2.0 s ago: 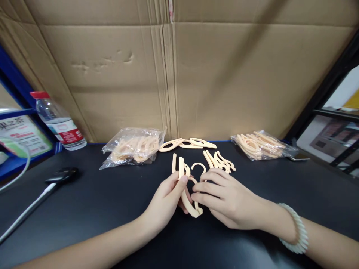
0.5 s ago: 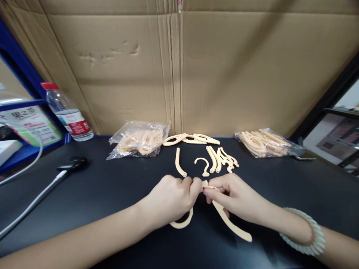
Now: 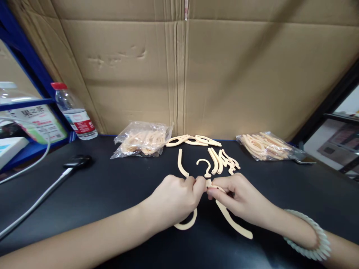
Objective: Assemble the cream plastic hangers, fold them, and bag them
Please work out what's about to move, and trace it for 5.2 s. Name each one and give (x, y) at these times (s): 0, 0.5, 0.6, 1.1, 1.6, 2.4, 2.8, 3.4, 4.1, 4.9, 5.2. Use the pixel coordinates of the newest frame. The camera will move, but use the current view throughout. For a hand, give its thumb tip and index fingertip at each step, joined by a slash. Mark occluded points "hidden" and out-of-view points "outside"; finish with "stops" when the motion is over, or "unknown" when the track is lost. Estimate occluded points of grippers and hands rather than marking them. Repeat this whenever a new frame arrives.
cream hanger with curved arm: (194, 191) (188, 192) (188, 192) (181, 197) (182, 187) (197, 171) (187, 170) (188, 166) (183, 165) (187, 157) (188, 156)
cream hanger end piece: (229, 217) (226, 219) (226, 220) (231, 180) (228, 160) (227, 156) (227, 156) (227, 156) hidden hidden hidden
cream hanger hook: (190, 223) (191, 222) (191, 222) (193, 219) (198, 182) (212, 177) (213, 184) (217, 191) (209, 171) (207, 162) (205, 162)
left hand: (189, 187)/(194, 192) (190, 187)/(195, 191) (190, 187)/(195, 191) (195, 179)/(194, 185) (187, 155)/(185, 164) (191, 164)/(191, 149) (207, 190)/(204, 190) (197, 188)/(198, 196) (179, 171)/(183, 176) (189, 171)/(192, 172) (189, 171)/(192, 172)
right hand: (207, 189)/(218, 206) (207, 188)/(221, 204) (207, 187)/(222, 204) (226, 163)/(228, 177) (236, 159)/(222, 160) (208, 192)/(209, 189) (208, 194)/(209, 192) (206, 195)/(210, 198) (209, 177)/(205, 173) (216, 173)/(212, 166) (215, 172)/(216, 170)

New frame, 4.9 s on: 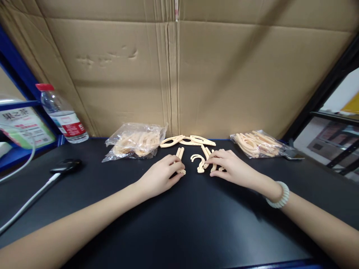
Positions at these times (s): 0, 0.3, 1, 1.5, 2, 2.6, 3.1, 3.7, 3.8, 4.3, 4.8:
cream folding hanger: (172, 140) (172, 140) (172, 140) (172, 140) (177, 139) (199, 148) (198, 175) (195, 176) (197, 182) (184, 203) (183, 209)
cream hanger end piece: hidden hidden hidden hidden hidden hidden (212, 171) (231, 151) (231, 150) (226, 175) (226, 187)
left hand: (182, 172)/(186, 172) (183, 172)/(186, 172) (183, 172)/(185, 173) (183, 172)/(185, 170) (176, 146)/(176, 141) (191, 159)/(193, 139) (188, 169)/(189, 170) (191, 180)/(191, 181) (196, 188)/(195, 188) (200, 185)/(204, 186) (198, 188)/(188, 203)
right hand: (210, 173)/(206, 167) (209, 172)/(210, 169) (224, 167)/(222, 162) (227, 153)/(226, 154) (227, 150)/(225, 153) (217, 151)/(214, 153) (206, 172)/(208, 178) (213, 162)/(218, 161) (212, 165)/(217, 164) (205, 183)/(200, 183) (209, 186)/(201, 193)

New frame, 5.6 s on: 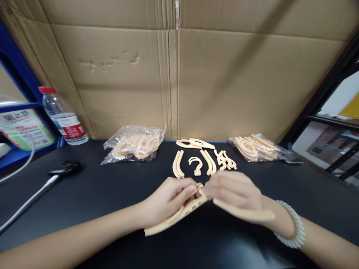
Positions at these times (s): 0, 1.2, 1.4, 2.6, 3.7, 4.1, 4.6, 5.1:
cream folding hanger: (177, 214) (179, 193) (180, 194) (182, 175) (181, 177) (185, 179) (182, 178) (185, 175)
cream hanger end piece: (242, 212) (221, 160) stops
curved cream hanger arm: hidden (191, 192) (191, 192) (206, 180) (204, 162) stops
cream hanger end piece: hidden hidden hidden hidden hidden hidden (184, 164) (194, 180)
cream hanger hook: hidden (183, 196) (184, 197) (191, 175) (188, 175) (192, 179) (199, 195) (199, 196)
left hand: (198, 186)/(194, 203) (185, 166)/(191, 167) (187, 168)/(192, 167) (190, 170)/(190, 170) (184, 167)/(186, 173) (191, 170)/(191, 175) (186, 170)/(187, 170) (186, 174)/(191, 166)
right hand: (215, 190)/(206, 196) (216, 163)/(212, 156) (197, 214)/(190, 203) (202, 185)/(203, 194) (206, 171)/(202, 172) (205, 184)/(193, 181) (202, 190)/(196, 192) (207, 171)/(198, 164)

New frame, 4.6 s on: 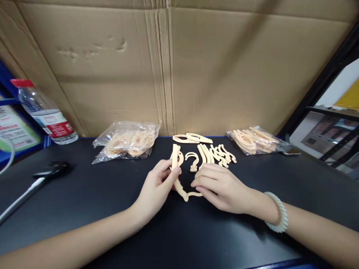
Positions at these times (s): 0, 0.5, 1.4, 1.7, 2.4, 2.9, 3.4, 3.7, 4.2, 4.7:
cream folding hanger: (178, 176) (181, 173) (179, 172) (184, 180) (176, 195) (164, 203) (172, 191) (173, 188) (187, 169) (172, 180)
cream hanger end piece: (180, 161) (191, 178) (212, 171) (208, 191) (207, 189) (234, 143) (222, 156) stops
cream hanger hook: (196, 193) (196, 193) (192, 198) (188, 206) (175, 227) (174, 205) (191, 184) (190, 177) (204, 176) (203, 186)
left hand: (183, 167)/(184, 167) (182, 171)/(187, 162) (179, 173)/(184, 160) (183, 180)/(188, 176) (186, 185)/(182, 190) (181, 168)/(181, 179) (173, 159)/(171, 169) (170, 158)/(170, 166) (182, 177)/(186, 165) (192, 190)/(187, 196)
right hand: (200, 187)/(193, 189) (204, 168)/(195, 161) (205, 161)/(203, 161) (197, 182)/(194, 190) (199, 190)/(205, 201) (229, 141)/(217, 141) (223, 157)/(208, 155) (194, 207)/(185, 194) (198, 188)/(198, 185) (197, 194)/(201, 195)

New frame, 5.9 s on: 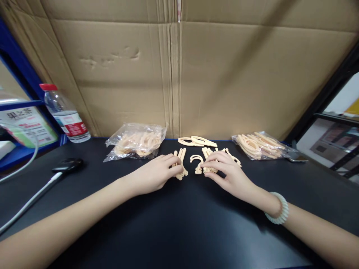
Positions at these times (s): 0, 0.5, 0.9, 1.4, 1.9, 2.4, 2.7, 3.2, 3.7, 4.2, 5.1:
cream folding hanger: (176, 165) (177, 161) (175, 156) stops
cream folding hanger: (204, 141) (204, 141) (204, 141) (204, 141) (204, 141) (204, 141) (204, 141) (204, 141) (205, 141) (202, 138) (197, 183)
left hand: (170, 171)/(181, 176) (185, 178)/(188, 170) (185, 175)/(188, 171) (183, 173)/(186, 169) (183, 173)/(186, 169) (183, 173)/(186, 169) (183, 173)/(186, 169) (182, 173)/(186, 167) (186, 180)/(191, 177) (186, 185)/(194, 183) (194, 177)/(196, 177)
right hand: (206, 172)/(200, 169) (202, 170)/(196, 167) (203, 169)/(195, 167) (210, 173)/(205, 166) (209, 171)/(207, 170) (228, 169)/(220, 154) (228, 170)/(221, 160) (228, 156)/(225, 149) (213, 144)/(212, 138) (206, 143)/(207, 139) (204, 176)/(201, 171)

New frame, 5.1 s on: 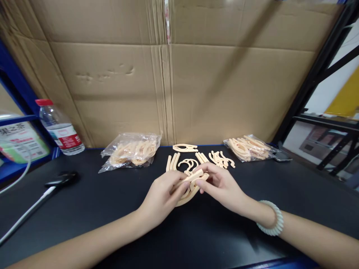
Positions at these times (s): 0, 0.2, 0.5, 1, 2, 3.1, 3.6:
cream folding hanger: (190, 187) (190, 186) (187, 180) (182, 179) (184, 195) (177, 215) (171, 189)
cream hanger end piece: hidden hidden (202, 181) (212, 151) (219, 187) (230, 237) (221, 146)
left hand: (188, 182)/(190, 181) (189, 186)/(190, 187) (181, 175)/(182, 180) (178, 174)/(178, 180) (190, 188)/(195, 188) (193, 196)/(188, 210) (184, 169)/(188, 173)
right hand: (196, 180)/(193, 175) (197, 181)/(195, 177) (196, 182)/(195, 183) (209, 161)/(212, 167) (199, 187)/(196, 187) (206, 213)/(196, 220) (221, 155)/(219, 151)

